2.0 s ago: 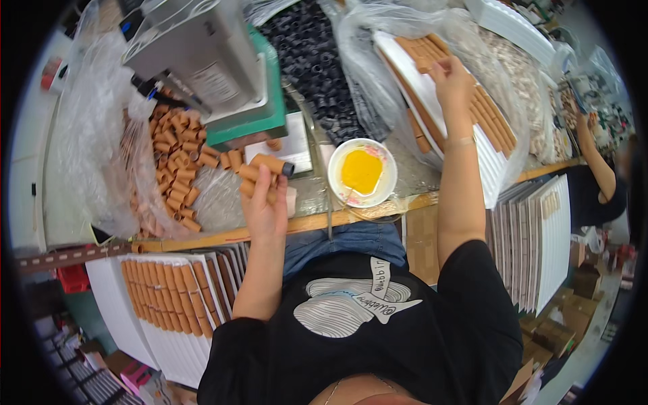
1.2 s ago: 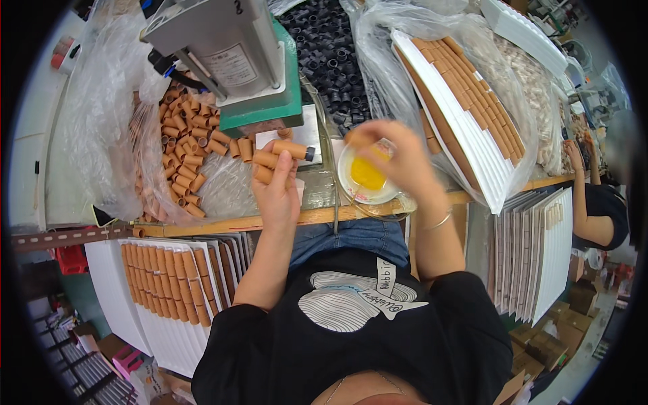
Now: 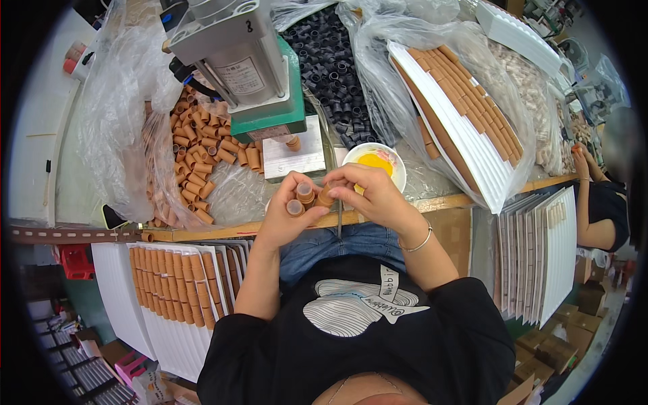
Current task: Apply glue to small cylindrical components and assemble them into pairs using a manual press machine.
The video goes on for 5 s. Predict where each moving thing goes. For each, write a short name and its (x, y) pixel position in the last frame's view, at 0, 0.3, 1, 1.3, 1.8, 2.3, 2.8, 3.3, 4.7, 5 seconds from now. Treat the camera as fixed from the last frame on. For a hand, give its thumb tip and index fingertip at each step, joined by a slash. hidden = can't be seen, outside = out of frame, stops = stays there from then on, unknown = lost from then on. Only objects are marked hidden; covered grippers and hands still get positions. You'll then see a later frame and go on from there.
bunch of assembled brown tubes: (300, 199) (314, 202) (182, 341) (203, 342) (209, 338) (209, 338) hidden hidden hidden hidden
brown tube with black insert: (324, 195) (326, 186) (192, 329) (206, 336) (195, 334) (195, 334) hidden hidden hidden hidden
short brown tube: hidden hidden hidden hidden hidden hidden hidden hidden (306, 186) (339, 171)
left hand: (327, 212)/(314, 190) (326, 196)/(313, 187) (200, 337)/(186, 336) (223, 341)/(209, 340) (199, 344)/(191, 337) (172, 337)/(164, 333) (191, 155)/(188, 133) (225, 129)/(216, 112) (323, 189)/(324, 173) (344, 183)/(344, 161)
right hand: (330, 198)/(327, 184) (329, 183)/(341, 182) (359, 106)/(361, 98) (354, 97)/(357, 88) (261, 55)/(261, 51) (209, 78)/(212, 74) (327, 61)/(327, 50) (375, 116)/(379, 113) (375, 165)/(374, 164) (382, 160)/(378, 162)

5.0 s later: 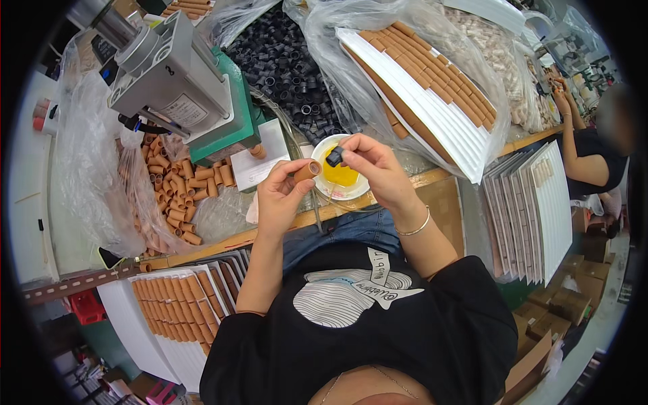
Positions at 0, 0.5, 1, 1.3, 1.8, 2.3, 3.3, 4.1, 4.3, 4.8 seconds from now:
short brown tube: (307, 172) (302, 174) (309, 175) (292, 185) (279, 177) (264, 187) (244, 204) (240, 195) (197, 200) (210, 217)
black plastic connector: (335, 156) (317, 164) (317, 168) (300, 178) (288, 168) (279, 182) hidden hidden hidden hidden
brown cylindrical cap: hidden (373, 39) (373, 39) (369, 36) (372, 45) (287, 177) (237, 194) hidden hidden hidden
black plastic connector: hidden hidden hidden hidden hidden hidden hidden hidden (310, 111) (333, 142)
left hand: (314, 183)/(310, 161) (313, 180)/(305, 164) (311, 185)/(310, 167) (296, 195)/(293, 178) (281, 185)/(276, 165) (269, 193)/(263, 180) (239, 206)/(242, 187) (252, 198)/(236, 184) (207, 194)/(197, 193) (229, 208)/(219, 196)
right hand: (346, 155)/(342, 157) (325, 175)/(331, 173) (371, 32)/(385, 32) (360, 43)/(376, 41) (377, 48)/(369, 50) (292, 190)/(292, 172) (283, 157)/(292, 139) (314, 144)/(317, 128) (317, 117)/(317, 111) (340, 143)/(341, 140)

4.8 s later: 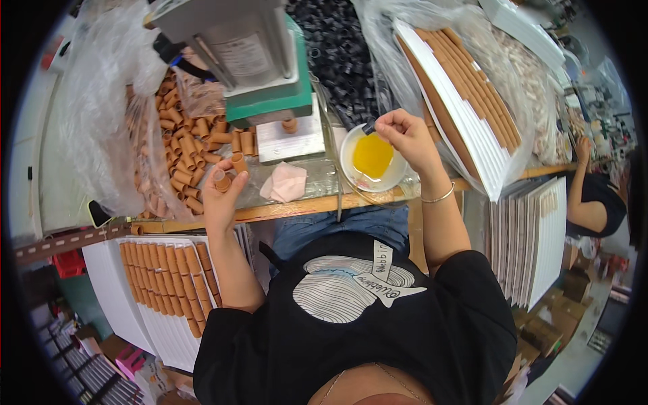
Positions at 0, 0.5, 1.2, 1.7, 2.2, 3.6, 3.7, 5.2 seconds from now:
short brown tube: (222, 181) (298, 166) (279, 164) (286, 175) (308, 175) (233, 158) (222, 159) (307, 159)
brown cylindrical cap: hidden hidden (353, 162) (332, 162) (333, 173) hidden hidden hidden
short brown tube: (238, 162) (323, 157) (296, 152) (304, 161) (322, 168) hidden hidden (314, 146)
black plastic connector: (370, 128) (364, 156) (313, 147) (323, 161) hidden hidden hidden hidden
short brown tube: hidden hidden hidden hidden hidden (226, 134) (221, 137) (340, 140)
left hand: (245, 175)/(235, 160) (309, 157)/(320, 149) (292, 154)/(297, 148) (309, 166)/(293, 152) (324, 182)/(317, 160) (259, 153)/(244, 144) (244, 149)/(229, 142) (333, 145)/(337, 136)
right hand: (377, 131)/(378, 128) (373, 161)/(374, 158) (360, 150)/(350, 130) (330, 173)/(324, 122) (331, 190)/(325, 152) (342, 118)/(348, 114) (345, 110)/(349, 106) (360, 162)/(366, 154)

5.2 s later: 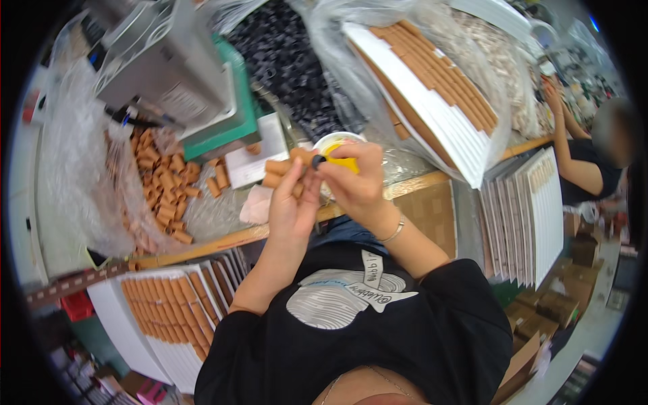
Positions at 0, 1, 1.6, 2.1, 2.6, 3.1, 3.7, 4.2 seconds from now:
short brown tube: (273, 181) (243, 198) (241, 201) (234, 207) (228, 213) (248, 266) (191, 363) hidden
short brown tube: (277, 167) (242, 184) (233, 186) (247, 158) (239, 199) (252, 252) (190, 353) hidden
short brown tube: (302, 157) (266, 171) (258, 168) (253, 146) (260, 192) (256, 234) (198, 348) hidden
black plastic connector: (318, 161) (282, 178) (277, 168) hidden hidden hidden hidden hidden
brown cylindrical cap: hidden (413, 77) (290, 165) (268, 140) (263, 181) hidden hidden hidden
left hand: (294, 163)/(299, 153) (258, 178)/(259, 165) (260, 173)/(236, 172) (249, 152)/(230, 144) (256, 202)/(243, 191) (252, 263)/(235, 249) (201, 355)/(195, 357) (177, 367)/(170, 359)
right hand: (321, 176)/(325, 167) (406, 76)/(421, 72) (291, 179)/(296, 156) (264, 152)/(272, 133) (280, 189)/(276, 162) (277, 220)/(282, 210) (336, 102)/(341, 108) (339, 102)/(345, 101)

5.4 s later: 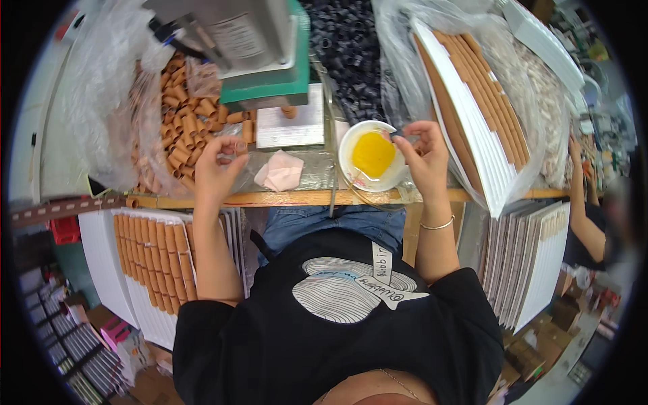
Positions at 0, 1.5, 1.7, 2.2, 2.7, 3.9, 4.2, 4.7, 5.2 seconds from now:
short brown tube: (229, 154) (307, 166) (315, 158) (248, 121) (307, 179) (260, 170) (305, 166) (316, 164) (296, 163)
black plastic connector: (396, 135) (323, 167) hidden hidden hidden hidden hidden hidden hidden
short brown tube: hidden hidden hidden hidden hidden (289, 163) (333, 160) (339, 155) (321, 153)
black plastic connector: hidden hidden hidden hidden hidden (370, 149) (369, 149) (351, 151) (327, 145)
left hand: (246, 163)/(241, 143) (308, 173)/(309, 157) (321, 173)/(314, 151) (256, 131)/(250, 117) (308, 188)/(296, 164) (293, 176)/(289, 156) (334, 174)/(332, 156) (340, 168)/(339, 150) (323, 163)/(321, 147)
right hand: (397, 139)/(401, 132) (335, 179)/(323, 123) (327, 170)/(328, 138) (289, 117)/(298, 97) (311, 180)/(314, 162) (376, 156)/(378, 155) (375, 158)/(381, 155) (357, 165)/(366, 155) (469, 108)/(481, 106)

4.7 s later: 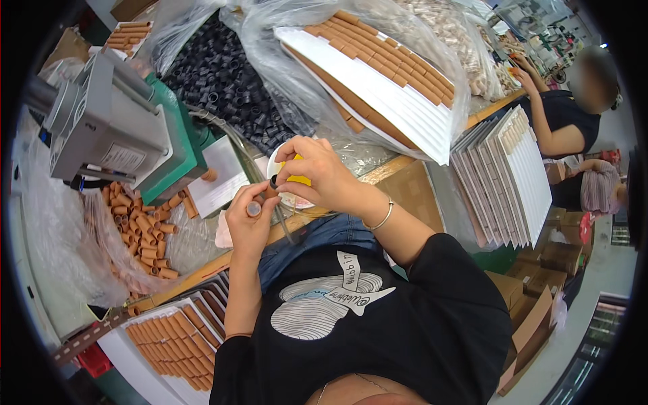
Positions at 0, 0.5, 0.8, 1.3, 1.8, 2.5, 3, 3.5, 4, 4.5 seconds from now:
short brown tube: (254, 208) (239, 214) (234, 218) (220, 215) (224, 220) (193, 239) (249, 232) (181, 234) (207, 228) (237, 221)
short brown tube: (269, 189) (256, 194) (249, 198) (235, 194) (243, 204) (206, 219) (250, 219) (244, 215) (238, 212) (232, 208)
black plastic connector: (275, 181) (257, 185) (250, 187) (247, 182) hidden hidden hidden hidden hidden hidden
brown cylindrical cap: hidden (385, 75) (383, 73) (318, 116) (260, 200) (202, 212) hidden hidden hidden hidden
short brown tube: hidden hidden hidden hidden hidden hidden hidden hidden (168, 229) (247, 202)
black plastic connector: hidden hidden hidden hidden hidden hidden hidden hidden (284, 126) (290, 172)
left hand: (276, 200)/(268, 185) (261, 203)/(254, 190) (256, 205)/(247, 191) (243, 202)/(237, 192) (251, 213)/(240, 203) (213, 224)/(198, 228) (263, 219)/(243, 227) (190, 223)/(175, 217) (175, 234)/(169, 227) (256, 209)/(232, 199)
right hand: (285, 191)/(288, 179) (374, 78)/(385, 70) (375, 76)/(388, 71) (326, 130)/(321, 119) (266, 210)/(257, 197) (229, 191)/(227, 165) (248, 213)/(257, 204) (268, 136)/(254, 130) (287, 129)/(287, 123) (299, 173)/(298, 169)

